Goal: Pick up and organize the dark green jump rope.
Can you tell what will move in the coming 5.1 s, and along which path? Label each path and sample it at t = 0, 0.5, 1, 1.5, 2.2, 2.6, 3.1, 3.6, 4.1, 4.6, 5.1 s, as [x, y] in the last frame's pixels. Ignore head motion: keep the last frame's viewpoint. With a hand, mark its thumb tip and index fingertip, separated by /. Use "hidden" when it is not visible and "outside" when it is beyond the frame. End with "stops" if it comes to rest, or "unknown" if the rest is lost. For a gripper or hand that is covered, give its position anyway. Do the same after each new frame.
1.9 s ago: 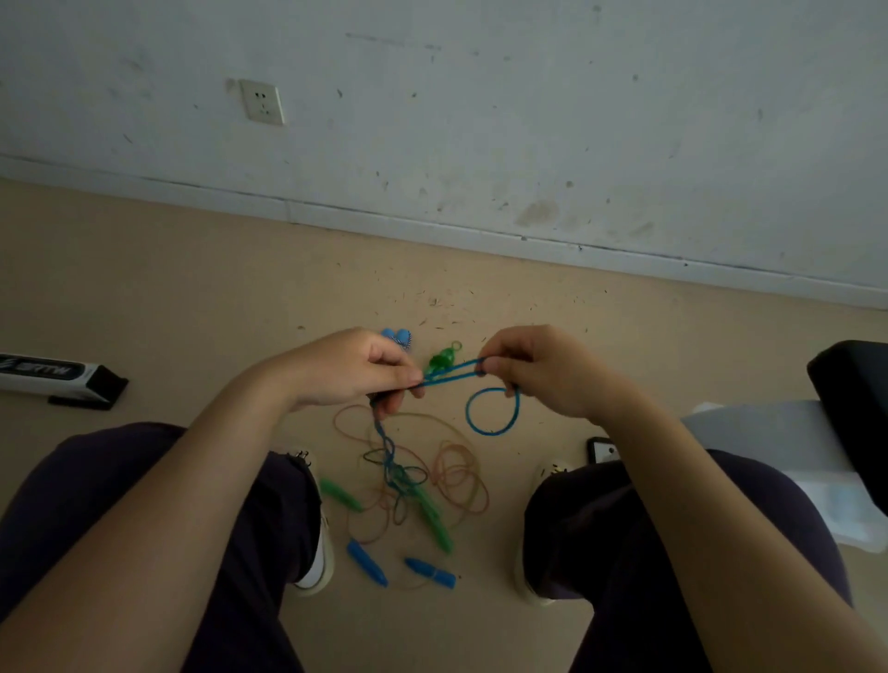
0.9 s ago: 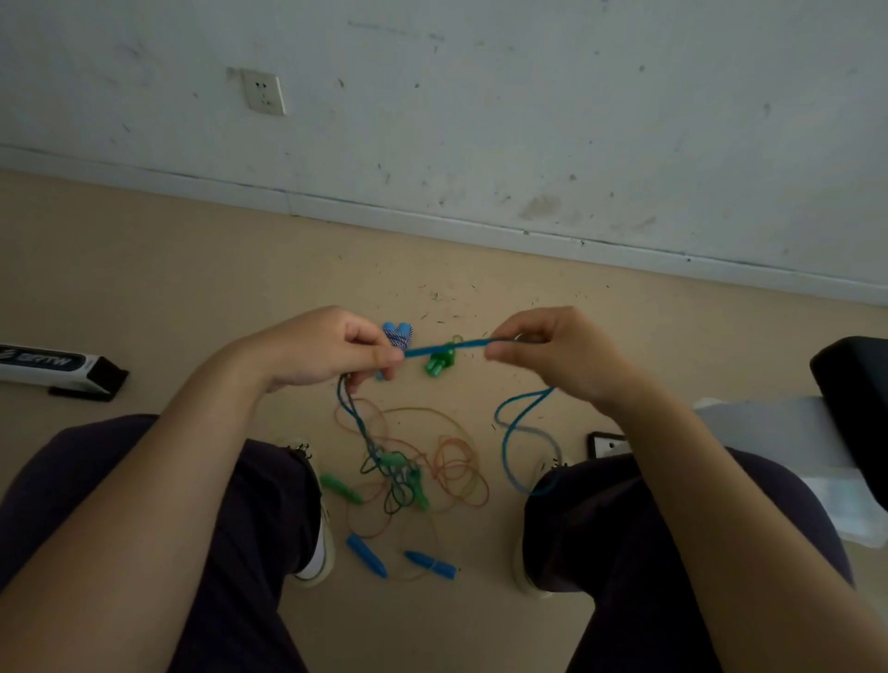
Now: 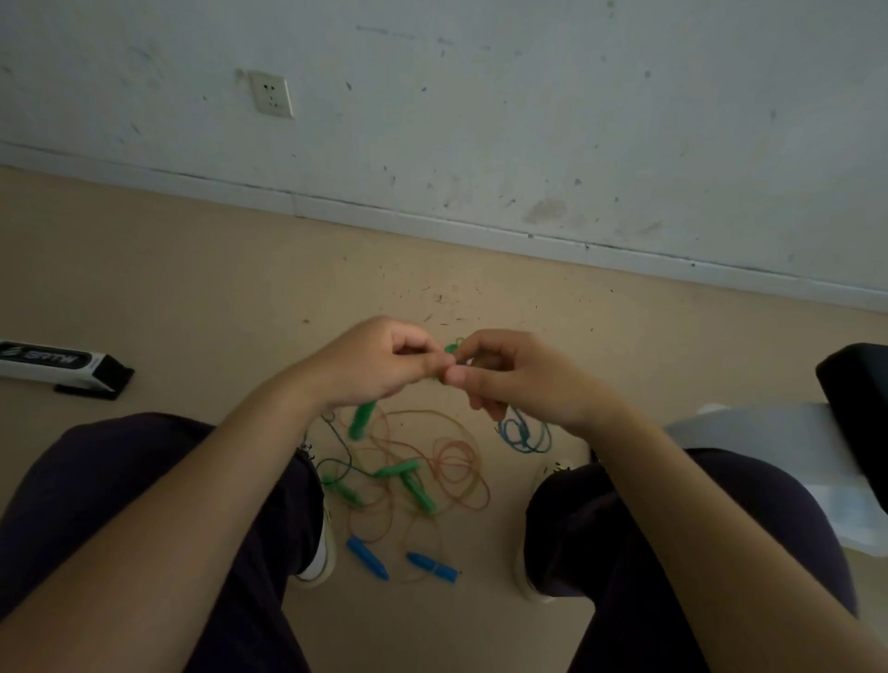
dark green jump rope with green handles: [451, 377] [458, 348] [444, 351] [445, 348] [424, 338] [415, 329] [414, 329] [417, 329] [416, 336] [413, 331] [401, 323]
left hand: [455, 356]/[450, 375] [436, 349]/[437, 363] [426, 370]/[434, 377] [448, 355]/[442, 373] [446, 364]/[455, 358] [435, 347]/[429, 363] [436, 349]/[430, 366] [441, 350]/[435, 365] [437, 357]/[432, 372] [436, 353]/[433, 366] [424, 345]/[420, 357]
right hand: [447, 373]/[452, 375] [476, 342]/[478, 356] [497, 336]/[508, 333] [464, 357]/[461, 339] [456, 379]/[466, 379] [467, 358]/[465, 345] [469, 361]/[476, 348] [468, 361]/[468, 339] [481, 348]/[480, 332] [468, 366]/[472, 339] [475, 353]/[479, 336]

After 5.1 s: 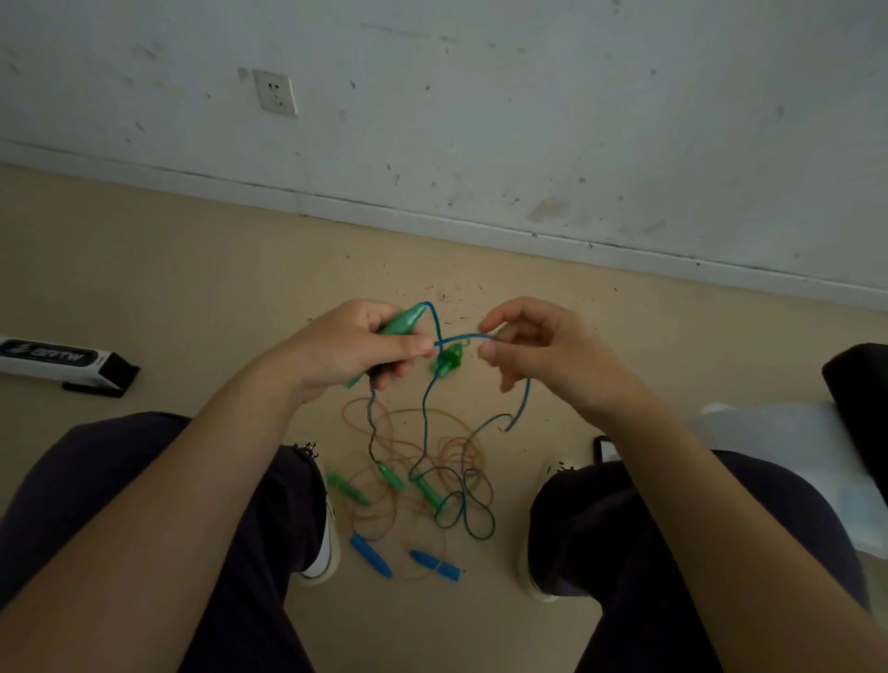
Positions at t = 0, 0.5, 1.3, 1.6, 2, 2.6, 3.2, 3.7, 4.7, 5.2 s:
dark green jump rope with green handles: [407, 322] [404, 322] [433, 338] [408, 321] [411, 319] [417, 331] [427, 357] [435, 376] [439, 369] [477, 372]
left hand: [429, 344]/[425, 355] [424, 340]/[427, 354] [460, 359]/[457, 372] [432, 340]/[432, 353] [438, 336]/[441, 351] [450, 347]/[449, 360] [465, 378]/[465, 376] [471, 402]/[469, 401] [467, 408]/[438, 394] [478, 374]/[465, 386]
right hand: [480, 352]/[484, 335] [522, 316]/[534, 311] [459, 370]/[464, 356] [516, 312]/[523, 302] [509, 317]/[518, 313] [487, 335]/[495, 324] [497, 324]/[499, 325] [457, 359]/[457, 362] [467, 365]/[466, 362] [468, 339]/[476, 339]

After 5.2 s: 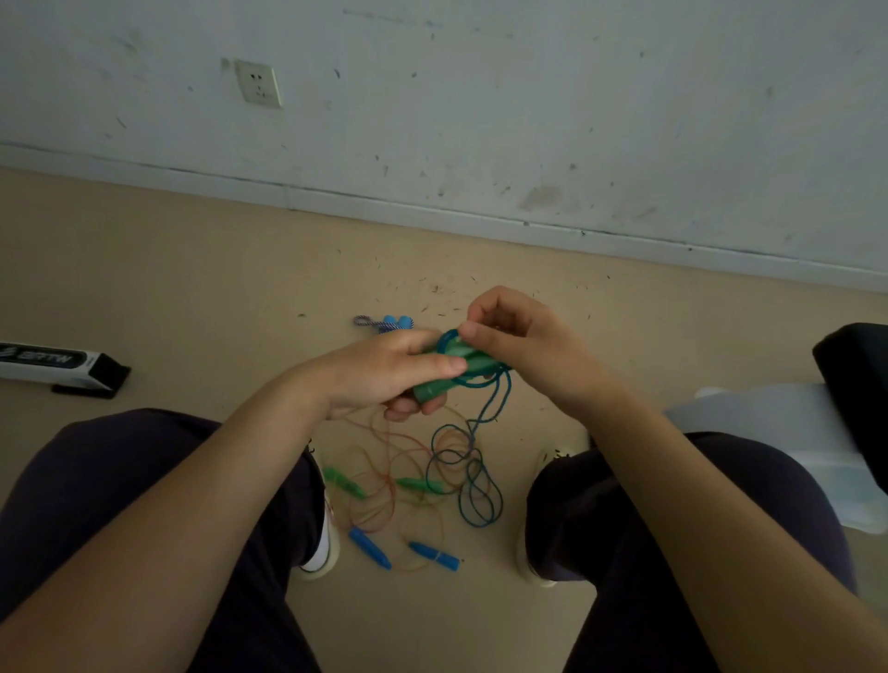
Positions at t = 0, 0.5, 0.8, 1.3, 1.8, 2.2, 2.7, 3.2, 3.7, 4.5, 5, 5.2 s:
dark green jump rope with green handles: [468, 362] [462, 345] [467, 349] [466, 346] [459, 305] [456, 308] [448, 303] [453, 304] [459, 316] stops
left hand: [469, 364]/[456, 376] [457, 336]/[461, 342] [457, 343]/[462, 361] [450, 339]/[464, 324] [443, 322]/[450, 304] [450, 330]/[472, 312] [462, 330]/[468, 317] [454, 305]/[465, 301] [454, 320]/[470, 320] [456, 323]/[466, 321] [455, 327]/[472, 289] [459, 337]/[471, 303]
right hand: [458, 329]/[466, 328] [462, 322]/[461, 325] [469, 313]/[459, 324] [469, 318]/[456, 327] [471, 313]/[463, 314] [466, 309]/[458, 336] [457, 300]/[478, 358] [463, 313]/[459, 356] [467, 297]/[474, 345] [480, 296]/[477, 303] [469, 293]/[460, 330] [471, 294]/[457, 334]

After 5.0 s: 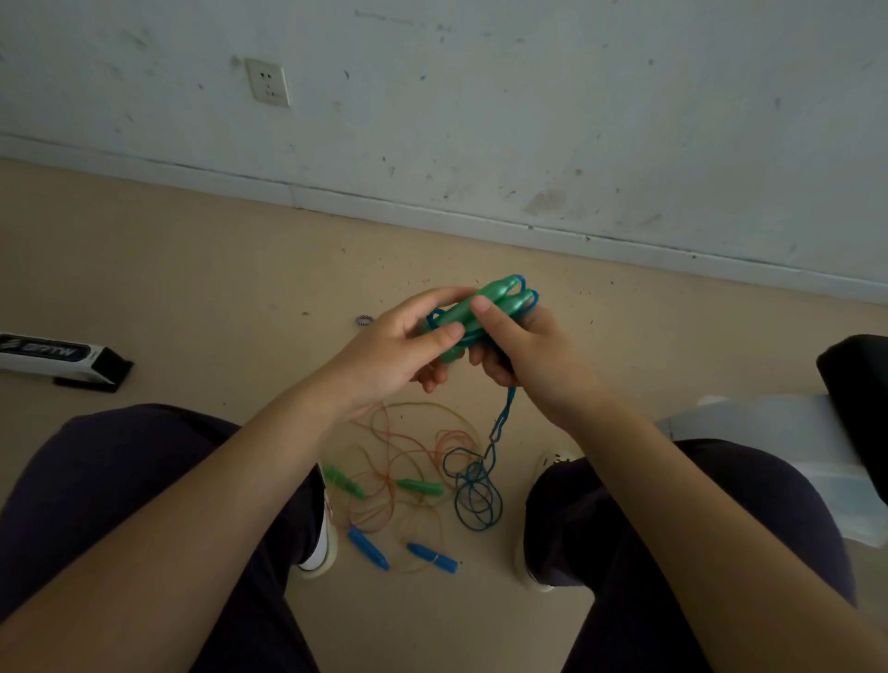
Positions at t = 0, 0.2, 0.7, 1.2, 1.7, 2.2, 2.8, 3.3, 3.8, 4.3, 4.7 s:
dark green jump rope with green handles: [472, 316] [472, 318] [468, 320] [467, 308] [462, 298] [464, 299] [455, 342] [468, 359] [470, 363] [472, 364] [463, 314]
left hand: [460, 329]/[478, 292] [465, 340]/[478, 306] [464, 349]/[475, 323] [457, 317]/[474, 314] [455, 331]/[467, 295] [454, 318]/[457, 297] [443, 350]/[453, 322] [459, 366]/[473, 335] [455, 372]/[459, 341] [461, 373]/[467, 316] [446, 329]/[451, 297]
right hand: [476, 296]/[466, 333] [478, 297]/[463, 336] [473, 293]/[482, 354] [473, 309]/[472, 338] [465, 298]/[485, 350] [461, 308]/[470, 357] [466, 339]/[472, 351] [464, 328]/[466, 332] [460, 341]/[491, 323] [455, 333]/[465, 341] [470, 314]/[461, 320]

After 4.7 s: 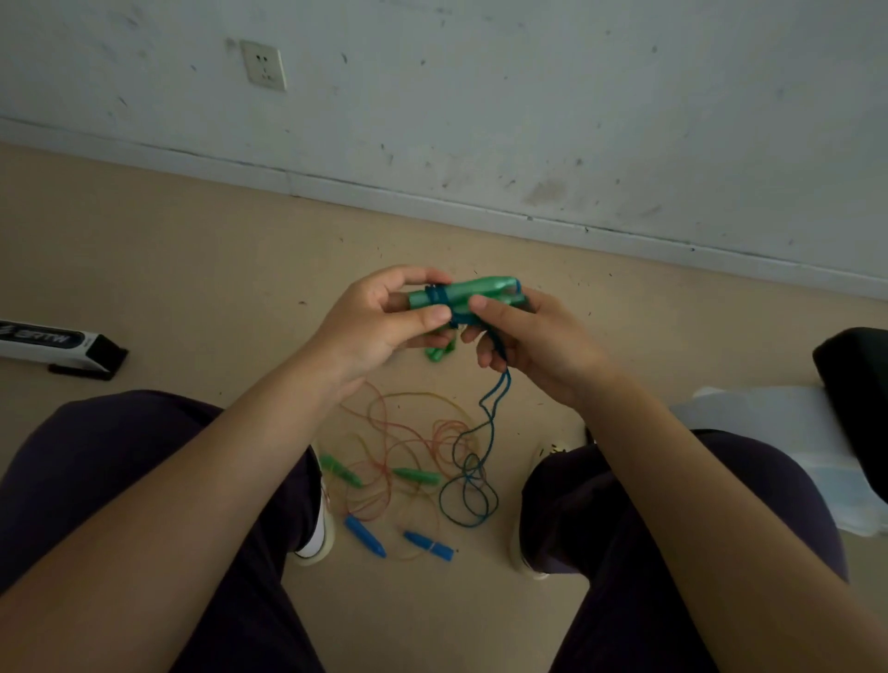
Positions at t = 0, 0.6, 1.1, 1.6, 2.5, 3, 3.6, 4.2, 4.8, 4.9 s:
dark green jump rope with green handles: [462, 301] [447, 291] [454, 339] [470, 354] [467, 327] [427, 278] [464, 340] [467, 349] [440, 290] [446, 294]
left hand: [445, 317]/[451, 284] [435, 309]/[427, 284] [449, 347]/[451, 321] [462, 361]/[461, 335] [463, 331]/[469, 295] [417, 286]/[414, 267] [460, 345]/[464, 319] [479, 356]/[469, 317] [434, 293]/[434, 271] [439, 301]/[439, 277]
right hand: [470, 301]/[460, 308] [452, 313]/[466, 346] [456, 329]/[470, 330] [449, 335]/[487, 317] [465, 305]/[463, 306] [452, 323]/[453, 341] [479, 308]/[477, 314] [464, 320]/[488, 311] [455, 328]/[459, 313] [460, 320]/[458, 315]

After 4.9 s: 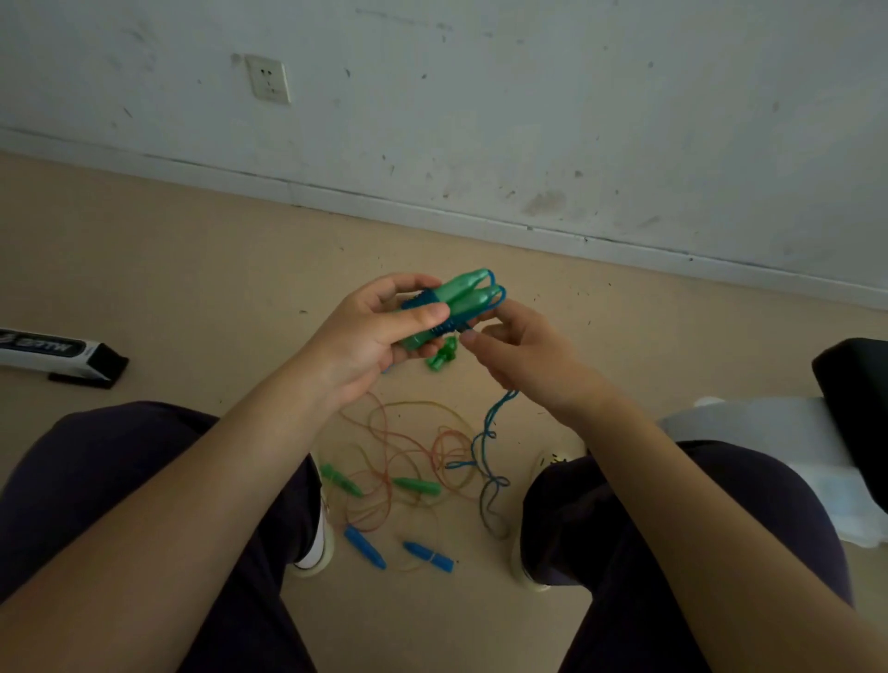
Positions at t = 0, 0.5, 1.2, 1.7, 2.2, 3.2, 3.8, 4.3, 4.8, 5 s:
dark green jump rope with green handles: [448, 305] [440, 298] [472, 370] [463, 364] [463, 354] [449, 344] [459, 361] [453, 331] [446, 308] [455, 317]
left hand: [441, 312]/[441, 289] [433, 304]/[431, 276] [466, 380]/[480, 347] [468, 380]/[469, 342] [466, 364]/[477, 317] [448, 350]/[459, 323] [483, 375]/[476, 344] [466, 333]/[470, 304] [442, 302]/[452, 275] [452, 310]/[465, 285]
right hand: [462, 331]/[460, 326] [458, 332]/[460, 356] [479, 327]/[478, 335] [469, 328]/[471, 336] [469, 322]/[470, 336] [471, 332]/[480, 353] [459, 333]/[487, 330] [476, 308]/[468, 326] [469, 330]/[455, 351] [461, 340]/[448, 363]

